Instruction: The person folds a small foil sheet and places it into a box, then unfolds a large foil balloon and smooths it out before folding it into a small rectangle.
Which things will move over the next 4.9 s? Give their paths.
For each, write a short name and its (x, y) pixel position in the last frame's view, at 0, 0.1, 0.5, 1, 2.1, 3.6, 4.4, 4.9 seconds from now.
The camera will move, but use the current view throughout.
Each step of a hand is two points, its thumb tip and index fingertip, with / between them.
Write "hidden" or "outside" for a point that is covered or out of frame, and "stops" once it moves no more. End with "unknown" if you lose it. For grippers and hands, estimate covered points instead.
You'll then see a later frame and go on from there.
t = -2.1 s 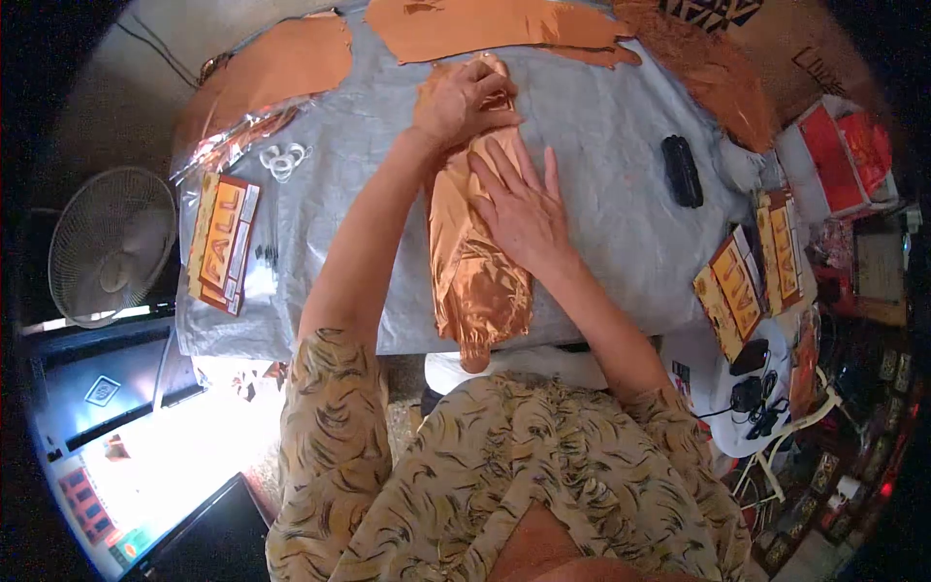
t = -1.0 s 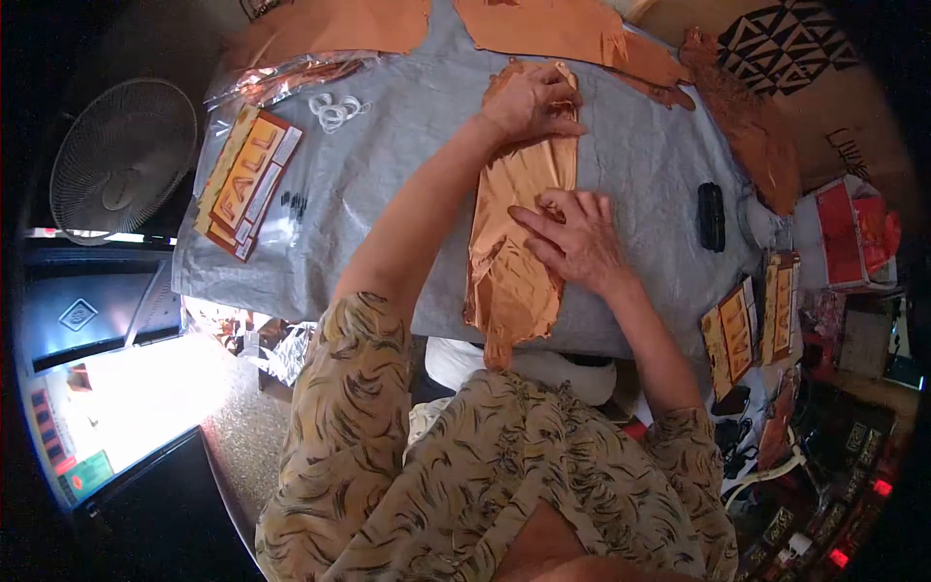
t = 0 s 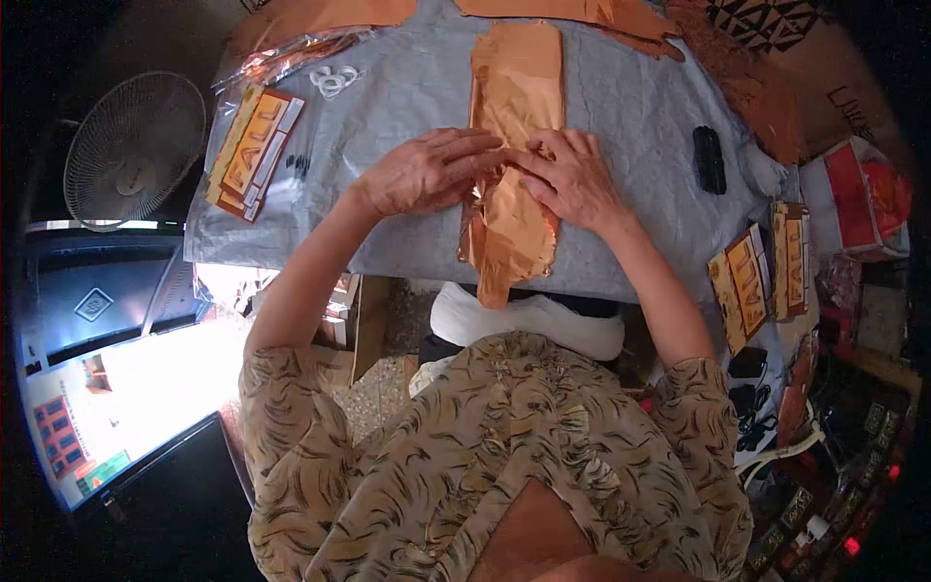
copper foil balloon: (514, 153) (514, 154) (513, 155) (516, 155) (515, 88) (512, 116) (512, 132) (512, 133)
left hand: (470, 186)/(506, 151) (470, 187)/(515, 149) (434, 197)/(466, 180) (467, 192)/(500, 171) (474, 81)/(484, 115) (468, 124)/(460, 133) (476, 146)/(473, 133) (476, 141)/(468, 135)
right hand: (530, 179)/(511, 153) (528, 179)/(509, 153) (528, 179)/(507, 153) (530, 179)/(514, 154) (553, 140)/(562, 137) (555, 133)/(560, 130) (554, 146)/(562, 146) (554, 147)/(559, 147)

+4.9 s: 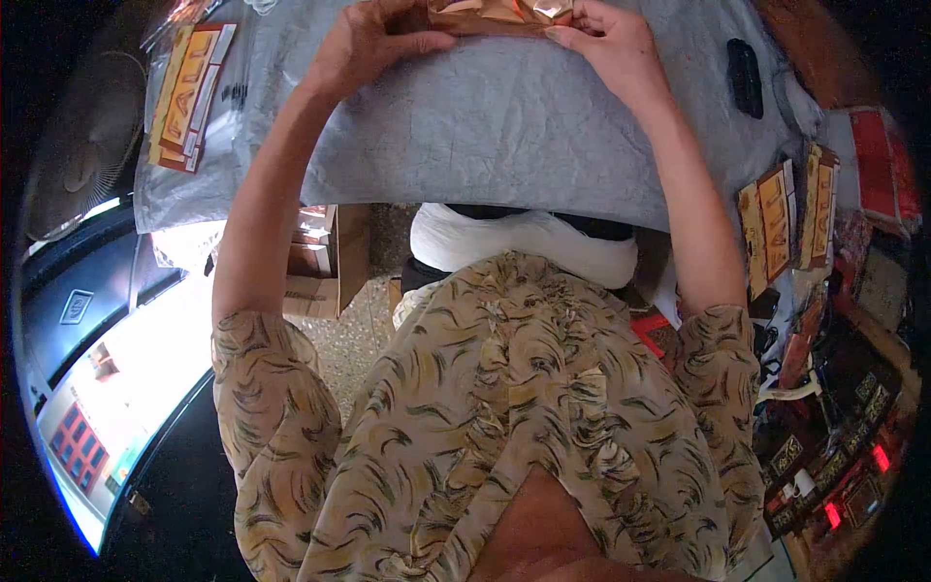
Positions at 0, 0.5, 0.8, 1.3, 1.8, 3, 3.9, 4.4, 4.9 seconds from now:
copper foil balloon: (499, 15) (496, 15) (496, 19) (494, 22) (497, 21) (500, 28) (504, 31) outside outside
left hand: (449, 26)/(438, 20) (435, 35)/(426, 35) (443, 46)/(436, 32) (425, 61)/(432, 41) (431, 61)/(439, 48) (447, 28)/(425, 33) (453, 21)/(428, 19) (460, 32)/(432, 26) (458, 28)/(427, 25)
right hand: (557, 33)/(564, 33) (557, 31)/(561, 32) (554, 46)/(565, 33) (555, 65)/(564, 49) (558, 68)/(565, 52) (561, 24)/(563, 26) (560, 36)/(582, 48) (556, 5)/(578, 18) outside

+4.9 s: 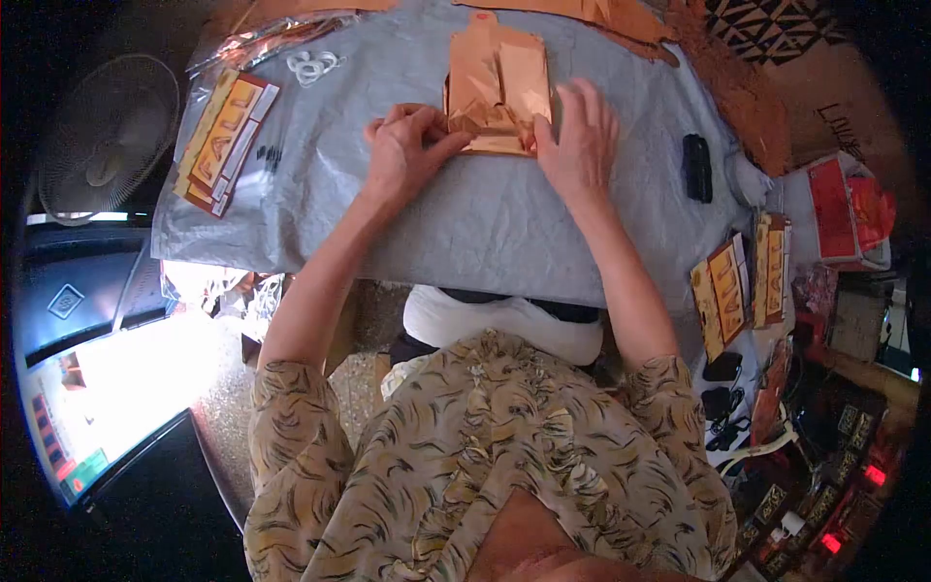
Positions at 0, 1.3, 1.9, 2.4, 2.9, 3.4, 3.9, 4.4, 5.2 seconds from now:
copper foil balloon: (498, 90) (498, 89) (500, 27) (487, 153) (485, 154) (498, 141) (521, 144) (556, 145) (564, 137)
left hand: (465, 139)/(441, 132) (483, 144)/(474, 91) (474, 83)/(439, 44) (404, 131)/(440, 100) (413, 113)/(432, 80) (456, 126)/(472, 96) (478, 124)/(472, 83) (518, 154)/(513, 99) (530, 155)/(535, 104)
right hand: (545, 109)/(560, 90) (512, 80)/(532, 47) (570, 50)/(572, 34) (592, 234)/(581, 217) (539, 106)/(517, 85) (540, 92)/(539, 88) (520, 88)/(548, 63) (630, 104)/(648, 90) (624, 121)/(635, 105)

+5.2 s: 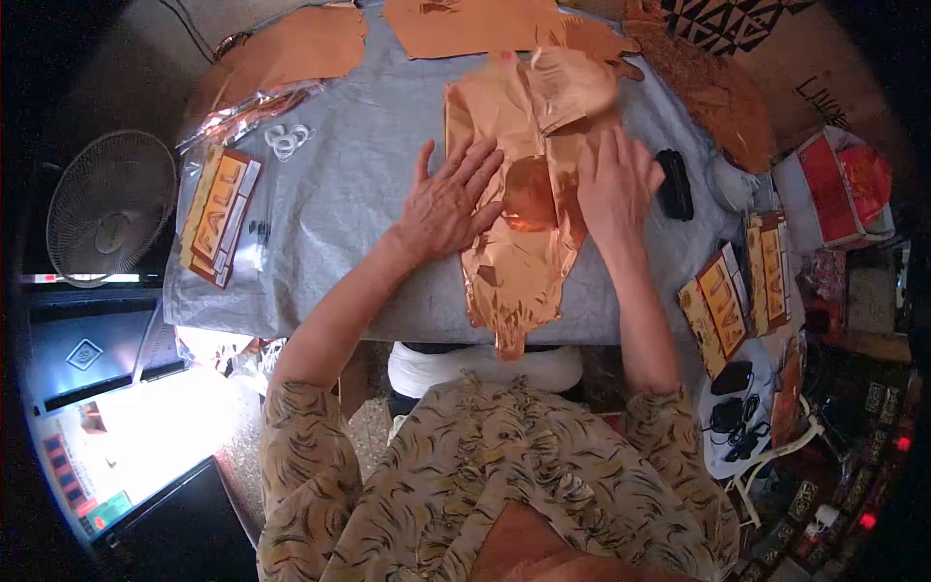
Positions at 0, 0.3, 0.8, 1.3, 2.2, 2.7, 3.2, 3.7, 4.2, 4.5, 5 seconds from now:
left hand: (496, 205)/(494, 153) (495, 204)/(494, 154) (475, 174)/(478, 128) (458, 147)/(457, 111) (463, 149)/(439, 88) (460, 142)/(444, 86) (501, 148)/(511, 120) (505, 151)/(515, 117) (508, 156)/(519, 120) stops
right hand: (583, 155)/(594, 135) (517, 258)/(516, 235) (506, 220)/(510, 170) (500, 217)/(501, 174) (521, 103)/(530, 89) (482, 211)/(477, 162) (499, 203)/(503, 158) (497, 261)/(517, 210) (492, 262)/(513, 211) (492, 261)/(512, 211) (486, 238)/(488, 193)

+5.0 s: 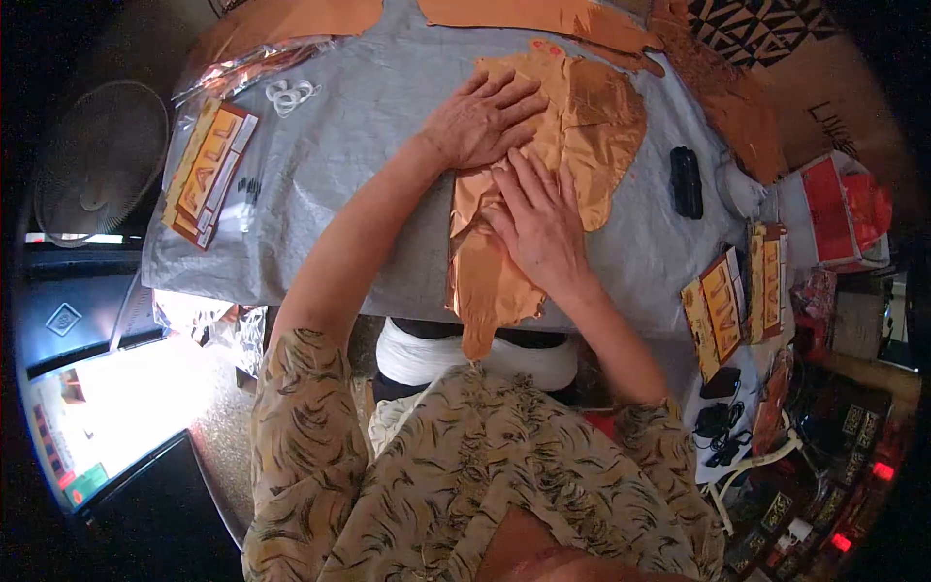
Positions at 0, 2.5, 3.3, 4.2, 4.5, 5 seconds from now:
copper foil balloon: (535, 175) (521, 165) (514, 174) (527, 181) stops
left hand: (526, 132)/(541, 97) (473, 63)/(458, 53) (480, 206)/(478, 147) (445, 263)/(434, 220) (445, 306)/(434, 276) (443, 294)/(440, 280)
right hand: (493, 212)/(502, 165) (494, 215)/(495, 170) (502, 259)/(499, 215) (572, 261)/(580, 224) (570, 269)/(573, 234) (568, 273)/(576, 235)

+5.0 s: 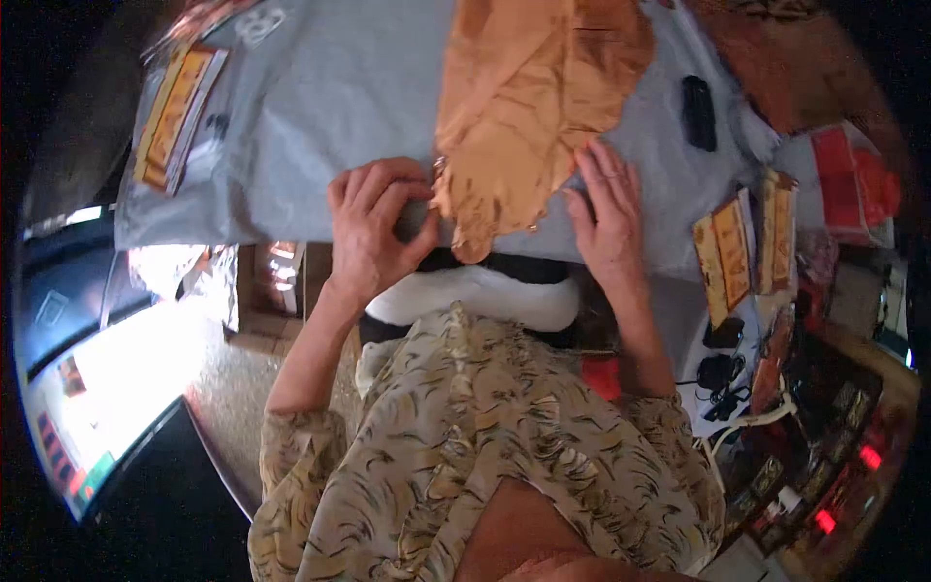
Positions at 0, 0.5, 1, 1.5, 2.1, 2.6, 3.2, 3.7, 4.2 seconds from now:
copper foil balloon: (527, 95) (539, 82) (539, 65) (536, 59) (538, 61) (539, 63) (543, 62) (539, 69) (535, 64)
left hand: (430, 213)/(425, 196) (429, 212)/(425, 194) (447, 60)/(478, 18) (488, 46)/(501, 4) (490, 49)/(506, 13) (520, 39)/(538, 2) (546, 41)/(549, 4) (543, 15)/outside (460, 9)/outside
right hand: (573, 193)/(582, 151) (579, 187)/(591, 149) (534, 121)/(545, 61) (502, 109)/(508, 51) (499, 112)/(497, 60) (494, 116)/(502, 67) (518, 99)/(518, 59) (606, 72)/(615, 45) (496, 74)/(495, 28)

